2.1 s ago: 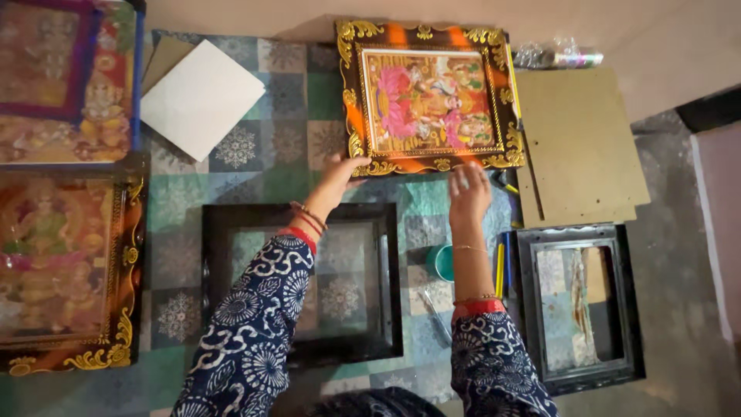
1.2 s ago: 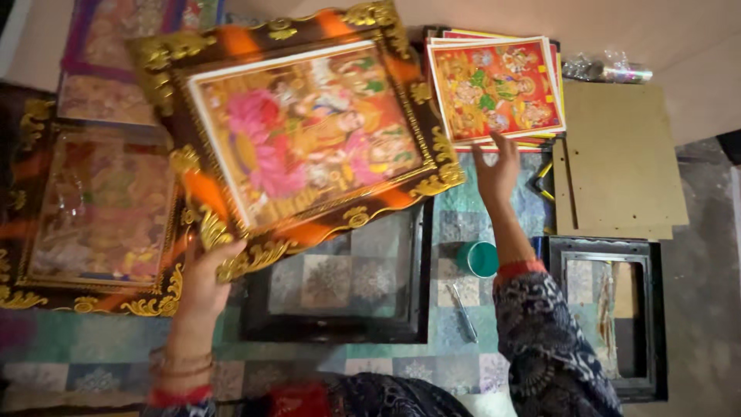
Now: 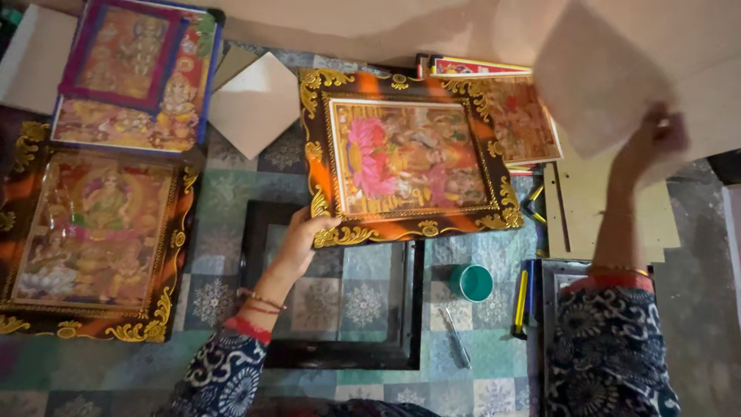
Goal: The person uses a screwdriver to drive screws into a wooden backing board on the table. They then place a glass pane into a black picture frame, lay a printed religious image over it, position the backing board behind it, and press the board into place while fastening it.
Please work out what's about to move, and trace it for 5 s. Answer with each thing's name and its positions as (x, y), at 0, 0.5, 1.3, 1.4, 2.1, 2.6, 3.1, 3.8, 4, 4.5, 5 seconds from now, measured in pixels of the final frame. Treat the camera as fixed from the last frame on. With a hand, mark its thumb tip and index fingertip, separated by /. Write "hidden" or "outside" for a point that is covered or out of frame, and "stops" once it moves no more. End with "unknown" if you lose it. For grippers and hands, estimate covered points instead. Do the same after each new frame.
ornate orange-gold frame with pink lotus deity picture: (408, 158) (461, 131) (451, 161) stops
red religious print with white back: (602, 81) (571, 135) (502, 258) (446, 262) (348, 220) (316, 327) (339, 346) (338, 264) (344, 262) (343, 265) (340, 269)
left hand: (334, 220)/(339, 206) (395, 181)/(400, 175) (347, 205)/(339, 183) (339, 257)/(330, 216) (273, 274)/(267, 246) (285, 370)/(276, 371) (246, 348)/(244, 344) (287, 247)/(281, 234) (284, 244)/(275, 228) (277, 261)/(269, 244) (276, 266)/(265, 247)

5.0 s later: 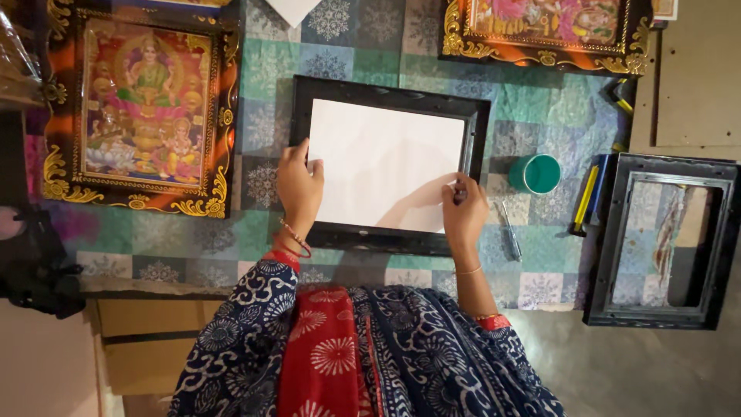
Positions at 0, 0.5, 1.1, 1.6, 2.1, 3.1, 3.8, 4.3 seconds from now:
left hand: (319, 161)/(308, 141) (323, 163)/(313, 142) (324, 161)/(316, 142) (326, 161)/(316, 140) (324, 163)/(317, 144) (300, 199)/(299, 191) (314, 208)/(310, 189) (330, 151)/(319, 125)
right hand: (446, 188)/(456, 176) (449, 187)/(458, 175) (450, 186)/(459, 174) (451, 185)/(459, 171) (451, 186)/(459, 172) (417, 190)/(439, 159) (417, 185)/(437, 154) (416, 180)/(436, 149)

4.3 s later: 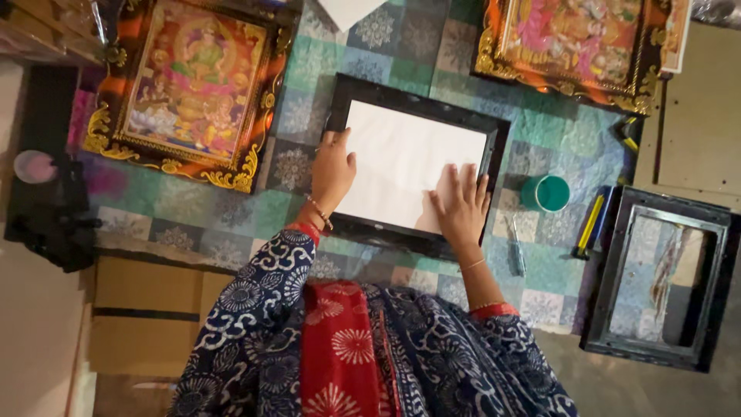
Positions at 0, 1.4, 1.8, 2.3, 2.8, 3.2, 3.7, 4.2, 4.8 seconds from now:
left hand: (353, 154)/(348, 128) (353, 149)/(349, 123) (355, 149)/(350, 122) (355, 149)/(350, 122) (355, 150)/(350, 123) (355, 149)/(350, 121) (378, 167)/(367, 131) (378, 169)/(366, 132) (381, 182)/(371, 139)
right hand: (431, 193)/(453, 166) (428, 198)/(452, 171) (429, 198)/(452, 171) (429, 198)/(451, 171) (430, 199)/(452, 171) (430, 197)/(453, 171) (430, 198)/(453, 171) (432, 198)/(455, 171) (466, 230)/(480, 207)

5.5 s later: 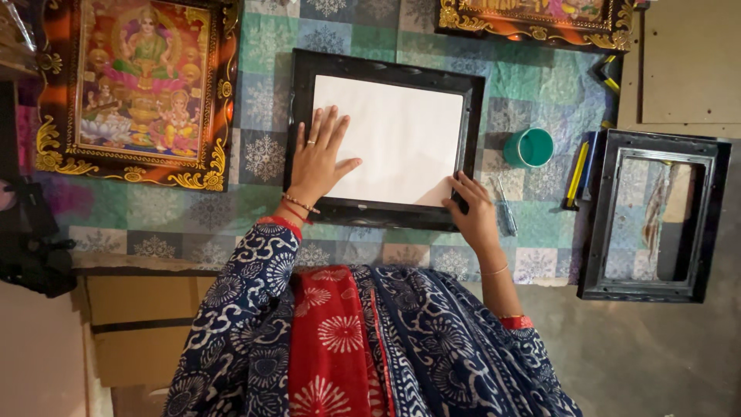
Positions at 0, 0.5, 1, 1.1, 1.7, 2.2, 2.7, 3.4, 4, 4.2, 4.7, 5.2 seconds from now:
right hand: (443, 202)/(451, 178) (447, 205)/(452, 175) (455, 202)/(451, 176) (456, 203)/(451, 177) (426, 217)/(438, 191) (412, 219)/(423, 190) (412, 218)/(423, 189) (411, 219)/(423, 190) (423, 216)/(433, 191) (515, 209)/(538, 194) (578, 220)/(615, 214) (518, 175)/(548, 155)

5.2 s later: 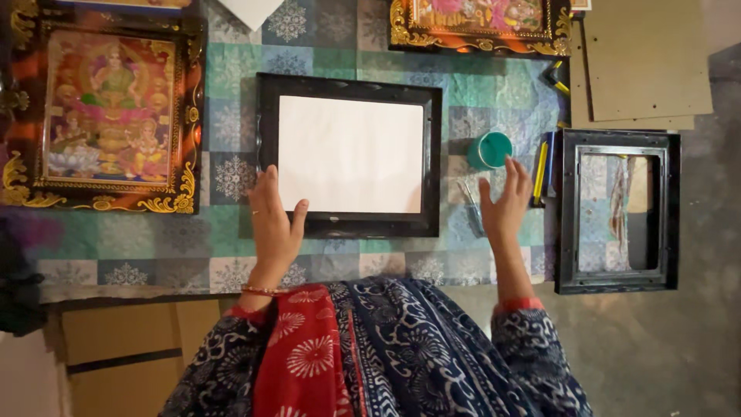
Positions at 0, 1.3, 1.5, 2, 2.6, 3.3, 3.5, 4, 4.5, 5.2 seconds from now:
brown backing board: (646, 52) (641, 36) (645, 38) (643, 45) (655, 29) (666, 91) (531, 110) (353, 126) (330, 155) (345, 153)
left hand: (304, 200)/(270, 168) (338, 202)/(304, 173) (351, 202)/(320, 170) (365, 201)/(338, 167) (366, 200)/(337, 166) (325, 135)/(284, 80) (331, 94)/(267, 5) (231, 161)/(238, 140) (247, 135)/(233, 120) (269, 142)/(253, 122)
right hand: (486, 181)/(511, 159) (608, 121)/(609, 101) (619, 138)/(624, 115) (637, 113)/(629, 126) (646, 90)/(639, 94) (719, 195)/(730, 187) (665, 146)/(671, 116) (512, 126)/(510, 114) (431, 163)/(437, 146) (437, 179)/(441, 158)

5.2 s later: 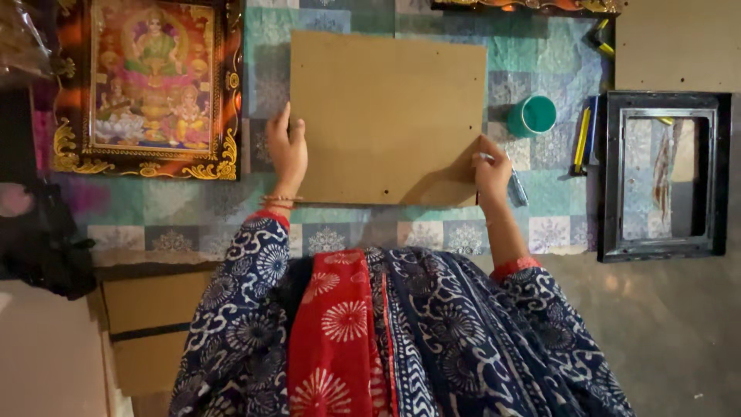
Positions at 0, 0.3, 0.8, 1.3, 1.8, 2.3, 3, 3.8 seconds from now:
brown backing board: (388, 119) (390, 126) (391, 125) (387, 126) (389, 126) (389, 128) (392, 125) (442, 75)
left hand: (303, 113)/(287, 93) (307, 123)/(291, 102) (306, 125)/(293, 105) (310, 128)/(292, 109) (311, 128)/(293, 109) (310, 129)/(292, 109) (308, 128)/(293, 108) (295, 131)/(269, 102)
right hand: (474, 152)/(479, 130) (476, 155)/(482, 137) (478, 153)/(483, 138) (474, 154)/(481, 138) (477, 151)/(483, 141) (478, 143)/(482, 147) (481, 134)/(483, 129) (564, 136)/(575, 123)

